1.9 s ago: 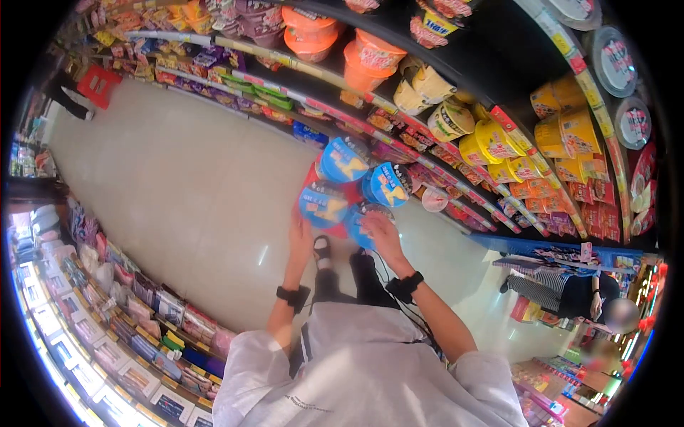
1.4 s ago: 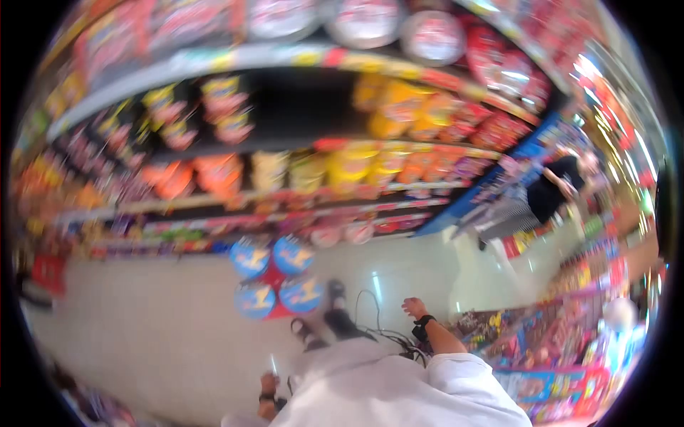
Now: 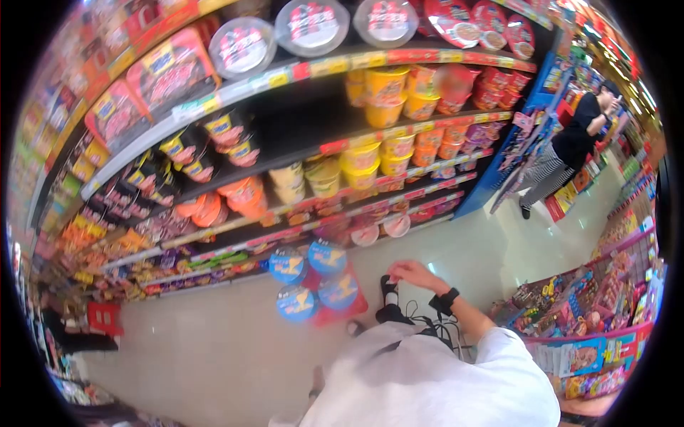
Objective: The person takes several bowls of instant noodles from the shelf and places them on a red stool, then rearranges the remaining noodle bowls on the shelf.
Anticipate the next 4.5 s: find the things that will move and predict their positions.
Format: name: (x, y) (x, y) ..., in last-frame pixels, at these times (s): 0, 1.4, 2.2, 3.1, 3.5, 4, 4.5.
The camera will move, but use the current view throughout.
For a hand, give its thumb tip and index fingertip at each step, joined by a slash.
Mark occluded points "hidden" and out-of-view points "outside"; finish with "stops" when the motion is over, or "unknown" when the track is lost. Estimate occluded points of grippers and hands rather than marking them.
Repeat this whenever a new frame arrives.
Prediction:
blue instant noodle bowl: (338, 289) (337, 287) (301, 144) hidden hidden (284, 111) (284, 111)
left hand: (323, 361)/(323, 359) (326, 298)/(319, 291) (273, 148)/(283, 144) (272, 107)/(270, 110) (277, 108)/(274, 116) (273, 231)/(272, 231) (314, 270)/(310, 273)
right hand: (394, 271)/(390, 274) (346, 277)/(342, 272) (323, 124)/(314, 121) (309, 103)/(305, 104) (309, 99)/(307, 99) (321, 160)/(314, 160) (342, 238)/(342, 233)

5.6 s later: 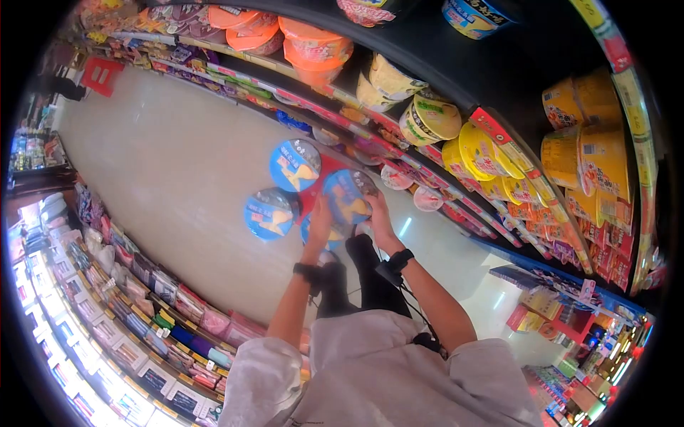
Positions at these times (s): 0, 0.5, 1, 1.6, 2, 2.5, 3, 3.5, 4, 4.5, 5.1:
blue instant noodle bowl: (349, 196) (367, 193) (457, 118) (474, 35) (469, 42) stops
blue instant noodle bowl: (270, 213) (270, 213) (270, 213) (270, 213) (270, 213) (270, 213) (270, 213) (270, 215) (270, 217) (309, 239) (545, 193)
left hand: (324, 196)/(324, 190) (338, 197)/(342, 190) (439, 116)/(441, 115) (476, 6)/(484, 23) (469, 10)/(479, 27) (412, 75)/(398, 65) (230, 213)/(231, 205) (242, 204)/(253, 199) (241, 208)/(253, 202) (279, 230)/(288, 217) (541, 178)/(509, 143)
right hand: (369, 196)/(367, 187) (401, 196)/(394, 186) (541, 154)/(512, 125) (546, 35)/(516, 26) (543, 35)/(517, 23) (553, 107)/(555, 86) (321, 226)/(319, 216) (293, 215)/(292, 210) (290, 223)/(289, 217) (340, 241)/(335, 229) (566, 214)/(552, 179)

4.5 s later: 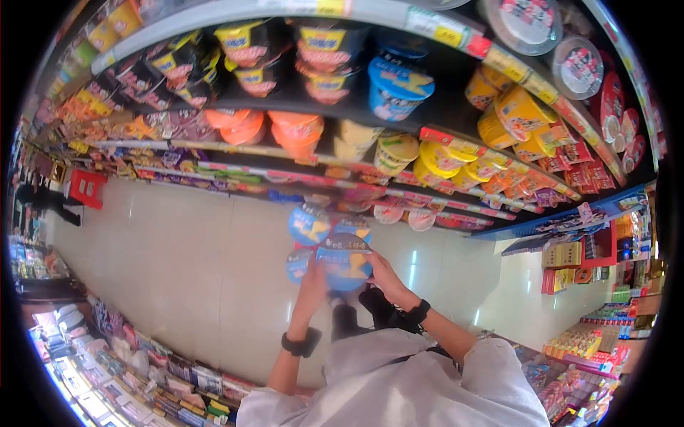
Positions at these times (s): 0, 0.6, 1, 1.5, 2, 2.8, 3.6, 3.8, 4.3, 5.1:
blue instant noodle bowl: (344, 263) (475, 154) (470, 96) hidden hidden (451, 77) stops
blue instant noodle bowl: (310, 224) (310, 224) (310, 224) (310, 224) (310, 224) (310, 224) (310, 224) (309, 223) (316, 224) (443, 168)
left hand: (322, 260)/(323, 253) (459, 147)/(440, 140) (474, 88)/(448, 78) (459, 84)/(456, 82) (454, 93)/(451, 90) (481, 148)/(461, 119) (285, 238)/(283, 235) (283, 214)/(289, 213) (294, 218)/(306, 220) (421, 149)/(429, 151)
right hand: (367, 254)/(359, 251) (499, 158)/(483, 145) (492, 91)/(481, 87) (456, 94)/(452, 93) (431, 115)/(431, 110) (483, 127)/(483, 119) (349, 238)/(350, 231) (327, 228)/(331, 218) (330, 227)/(333, 217) (481, 181)/(478, 165)

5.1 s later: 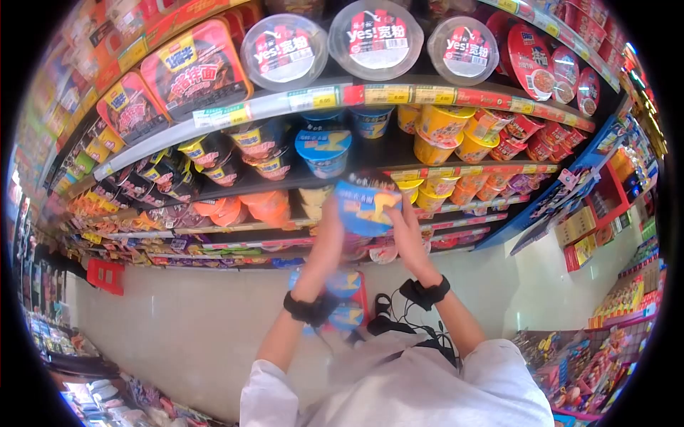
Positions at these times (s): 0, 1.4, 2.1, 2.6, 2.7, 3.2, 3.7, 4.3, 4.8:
blue instant noodle bowl: (368, 206) (382, 141) stops
blue instant noodle bowl: (306, 316) (306, 316) (306, 316) (304, 314) (305, 314) (306, 314) (308, 311) (317, 261) (327, 198)
left hand: (334, 199)/(348, 197) (367, 139)/(364, 143) (284, 315)/(282, 313) (287, 315)/(288, 315) (288, 316)/(293, 316) (289, 315)/(296, 315) (290, 318)/(293, 313) (287, 265)/(302, 260) (271, 191)/(298, 193)
right hand: (391, 207)/(395, 193) (407, 134)/(407, 128) (367, 284)/(367, 281) (314, 316)/(319, 307) (311, 314)/(318, 303) (309, 314)/(315, 307) (316, 309)/(319, 298) (341, 259)/(338, 244) (364, 188)/(349, 173)

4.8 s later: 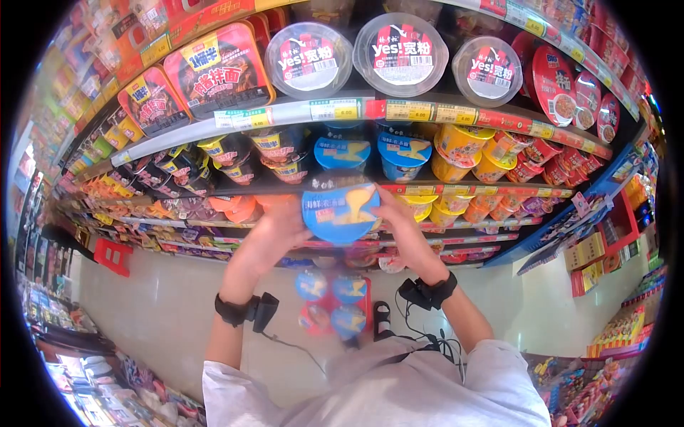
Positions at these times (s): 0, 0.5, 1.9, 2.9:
blue instant noodle bowl: (341, 210) (345, 155) hidden (343, 123)
left hand: (287, 200)/(313, 203) (294, 147)/(314, 152) (328, 129)/(322, 127) (289, 316)/(291, 305)
right hand: (378, 206)/(365, 188) (357, 186)/(367, 132) (375, 129)/(377, 119) (393, 268)/(393, 258)

